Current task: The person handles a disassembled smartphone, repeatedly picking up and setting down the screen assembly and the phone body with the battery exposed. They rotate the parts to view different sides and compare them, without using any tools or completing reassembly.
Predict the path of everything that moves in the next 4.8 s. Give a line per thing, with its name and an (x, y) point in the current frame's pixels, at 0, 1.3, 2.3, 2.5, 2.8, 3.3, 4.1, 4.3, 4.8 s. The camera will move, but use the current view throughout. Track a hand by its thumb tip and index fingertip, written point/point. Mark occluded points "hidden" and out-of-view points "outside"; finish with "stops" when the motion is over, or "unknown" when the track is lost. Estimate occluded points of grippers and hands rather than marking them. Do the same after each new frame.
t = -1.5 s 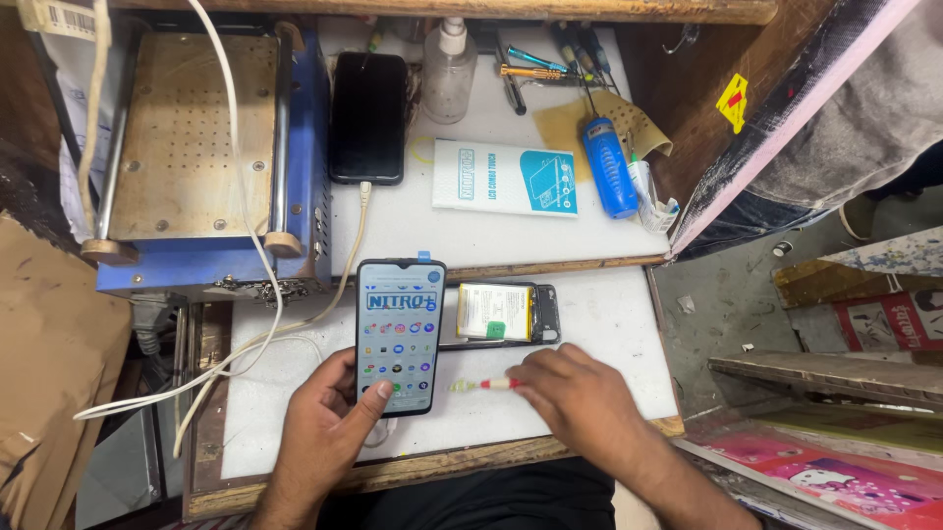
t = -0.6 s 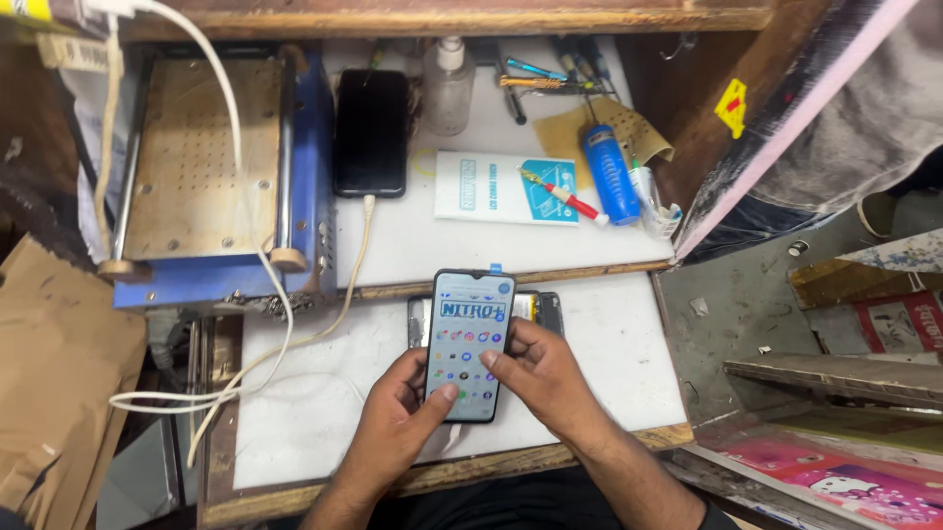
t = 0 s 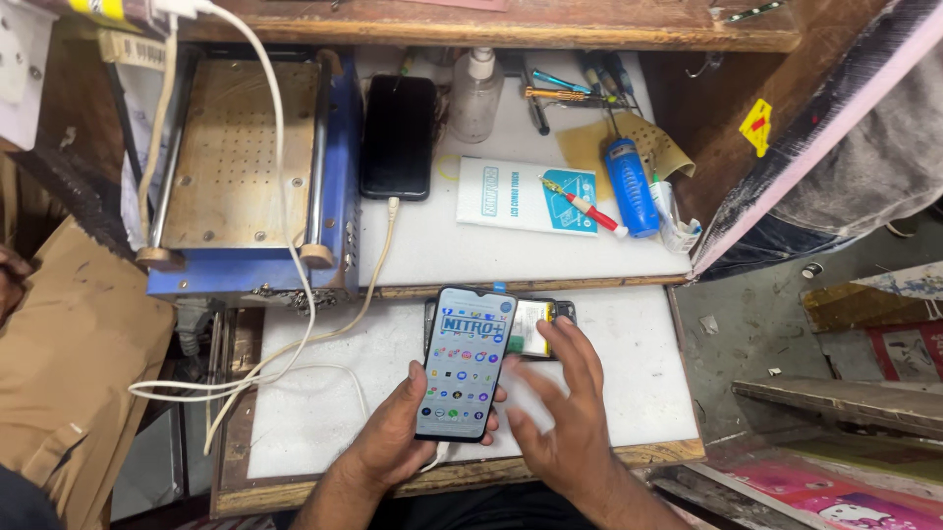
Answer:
smartphone with NITRO+ screen: (464, 365) (454, 360) (444, 351) (443, 350) (441, 350) (441, 352) (441, 354) (442, 364) (440, 379)
left hand: (409, 362)/(486, 366) (401, 359)/(472, 362) (391, 361)/(468, 353) (390, 358)/(467, 354) (389, 355)/(465, 351) (391, 360)/(467, 354) (389, 356)/(464, 352) (388, 358)/(468, 362) (388, 362)/(469, 378)
right hand: (500, 407)/(508, 363) (476, 447)/(464, 426) (440, 429)/(489, 333) (463, 428)/(488, 337) (462, 432)/(486, 337) (436, 433)/(484, 339) (474, 415)/(491, 340) (497, 390)/(485, 341) (490, 375)/(481, 364)

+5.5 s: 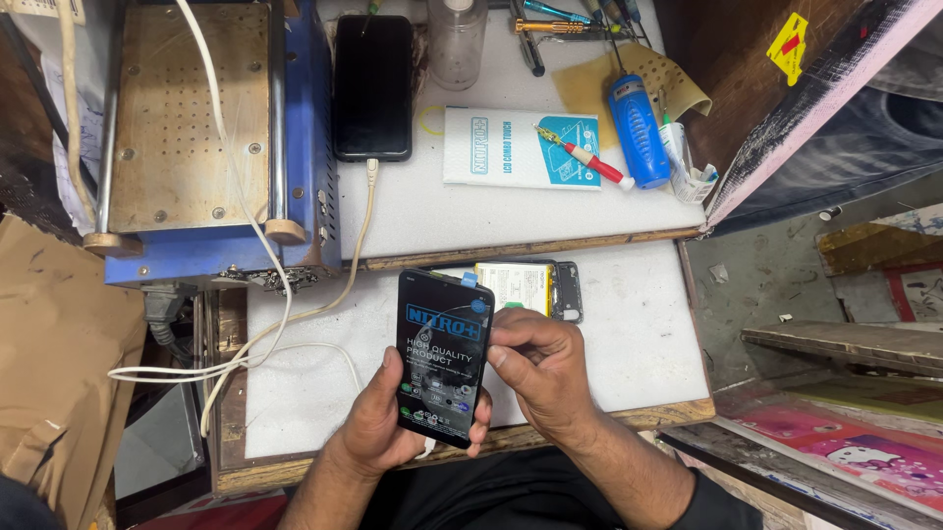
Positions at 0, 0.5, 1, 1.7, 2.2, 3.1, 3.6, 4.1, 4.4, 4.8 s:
smartphone with NITRO+ screen: (443, 358) (469, 343) (516, 347) (534, 341) (532, 335) (528, 346) (533, 345) (600, 337) (620, 344) (601, 343)
battery with handwriting: hidden hidden (492, 358) (516, 351) (508, 340) (423, 275) hidden hidden hidden hidden
battery with green sticker: (514, 287) (514, 287) (514, 287) (514, 287) (514, 287) (514, 287) (514, 287) (514, 287) (533, 291) (526, 306)
left hand: (389, 346)/(476, 360) (453, 397)/(463, 327) (476, 415)/(434, 330) (442, 397)/(437, 375) (525, 388)/(523, 368) (389, 291)/(367, 243) outside (407, 77)/(368, 54) (509, 324)/(535, 278) (507, 338)/(537, 279)
right hand: (495, 354)/(491, 342) (530, 376)/(487, 338) (557, 331)/(517, 299) (593, 316)/(538, 295) (583, 322)/(533, 298) (580, 324)/(533, 306) (592, 324)/(537, 299) (661, 320)/(616, 287) (690, 326)/(645, 296) (665, 326)/(618, 299)

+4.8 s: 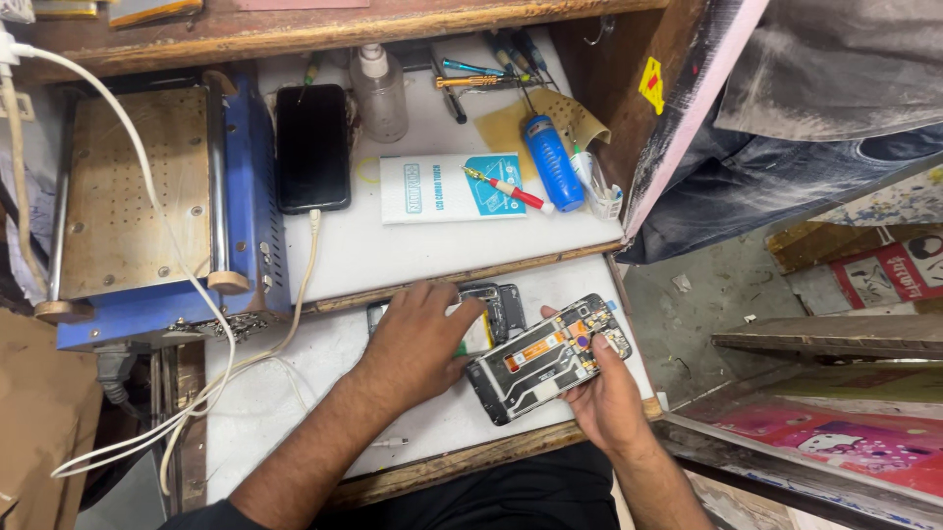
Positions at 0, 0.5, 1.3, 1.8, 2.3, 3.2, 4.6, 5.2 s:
smartphone with NITRO+ screen: (548, 358) (505, 361) (481, 380) (464, 384) (467, 385) (473, 387) (474, 389) (476, 375)
battery with green sticker: (473, 330) (459, 378) (465, 398) (457, 405) (460, 407) (466, 410) (467, 413) (468, 398)
left hand: (459, 363)/(479, 303) (466, 412)/(445, 356) (453, 397)/(440, 361) (439, 388)/(439, 376) (440, 393)/(440, 380) (448, 401)/(448, 385) (444, 406)/(445, 387) (444, 386)/(451, 369)
right hand: (602, 334)/(561, 314) (548, 342)/(504, 326) (520, 352)/(472, 341) (503, 375)/(482, 350) (501, 376)/(486, 351) (504, 376)/(491, 354) (504, 381)/(492, 362) (504, 372)/(483, 339)

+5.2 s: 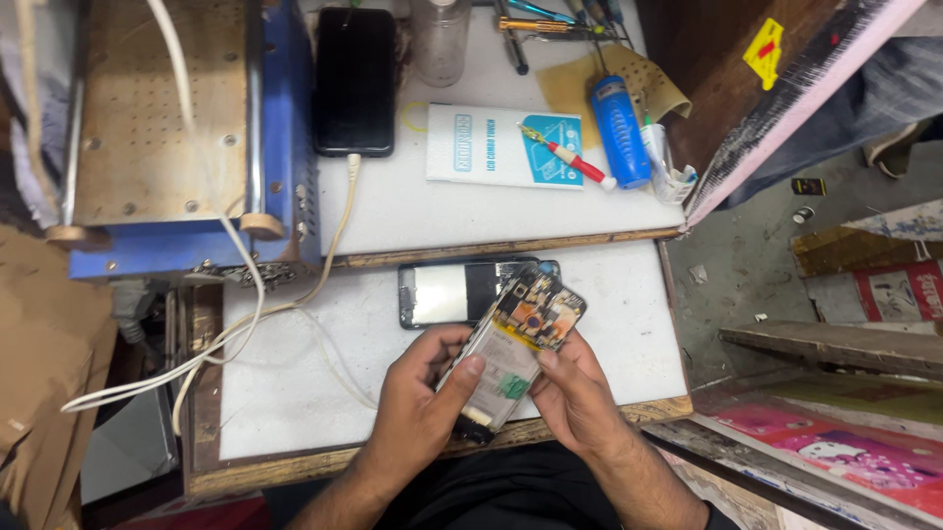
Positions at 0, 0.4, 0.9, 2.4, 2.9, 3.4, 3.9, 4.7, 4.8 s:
smartphone with NITRO+ screen: (511, 353) (561, 337) (558, 324) (540, 333) (525, 331) (513, 340) (457, 324) (450, 346) (448, 348)
battery with green sticker: (497, 374) (544, 353) (549, 331) (514, 346) (504, 337) (493, 342) hidden hidden hidden
left hand: (479, 362)/(486, 344) (430, 392)/(435, 359) (454, 419)/(459, 400) (504, 422)/(499, 364) (527, 394)/(531, 314) (537, 390)/(526, 313) (398, 294)/(496, 302) (402, 303)/(487, 327) (402, 305)/(488, 331)
right hand: (542, 354)/(517, 315) (552, 338)/(526, 286) (562, 314)/(538, 266) (526, 342)/(516, 283) (572, 340)/(505, 290) (558, 329)/(510, 312) (560, 329)/(532, 297) (501, 341)/(489, 318) (500, 343)/(489, 322)

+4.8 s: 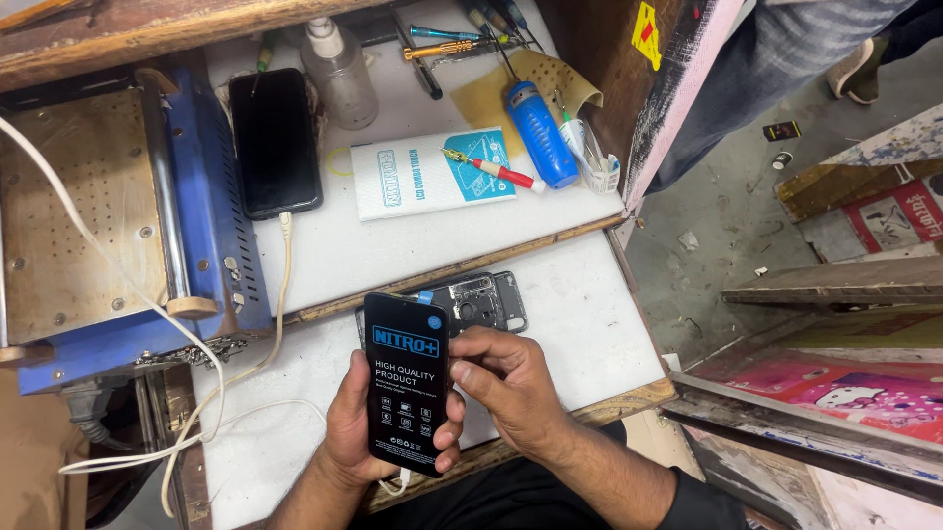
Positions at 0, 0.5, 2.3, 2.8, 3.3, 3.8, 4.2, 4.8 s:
smartphone with NITRO+ screen: (408, 383) (414, 383) (405, 358) (403, 359) (388, 359) (331, 366) (349, 366) (419, 378)
black phone back frame: (463, 306) (463, 306) (463, 306) (463, 306) (463, 306) (435, 322) (420, 322) (420, 322)
left hand: (356, 350)/(444, 358) (364, 350)/(449, 359) (347, 339)/(433, 323) (347, 343)/(433, 326) (330, 348)/(416, 331) (266, 358)/(362, 332) (287, 354)/(378, 333) (441, 421)/(407, 343)

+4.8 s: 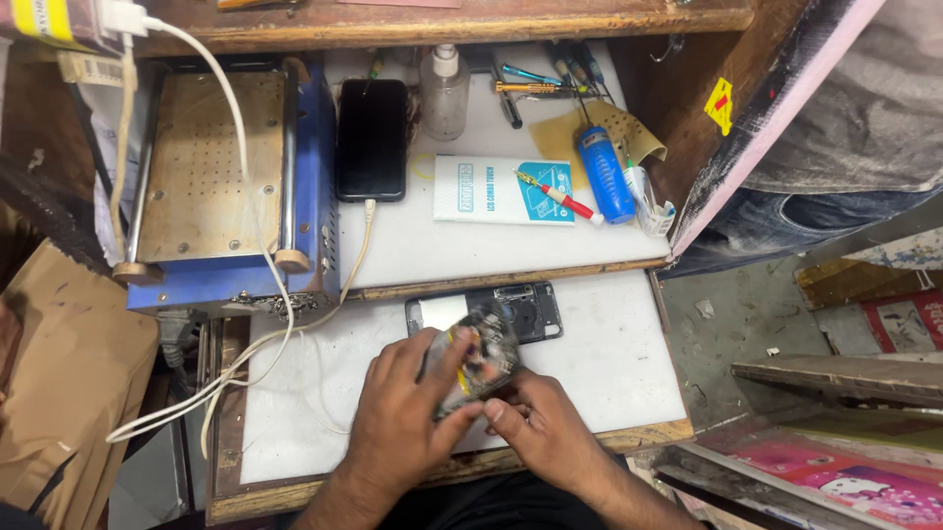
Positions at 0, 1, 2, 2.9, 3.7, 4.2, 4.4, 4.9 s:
smartphone with NITRO+ screen: (464, 368) (481, 384) (467, 383) (461, 399) (440, 391) (468, 396) (487, 383) (465, 408)
battery with green sticker: (448, 375) (462, 390) hidden hidden hidden hidden (455, 383) (448, 396)
left hand: (481, 410)/(463, 333) (491, 431)/(489, 358) (455, 381)/(453, 333) (452, 387)/(457, 356) (434, 377)/(439, 349) (461, 386)/(463, 355) (465, 404)/(477, 375) (489, 448)/(508, 421)
right hand: (492, 400)/(480, 383) (552, 372)/(502, 352) (494, 377)/(491, 349) (484, 398)/(480, 366) (500, 424)/(483, 414) (493, 394)/(481, 371) (531, 388)/(505, 363) (524, 402)/(506, 401)

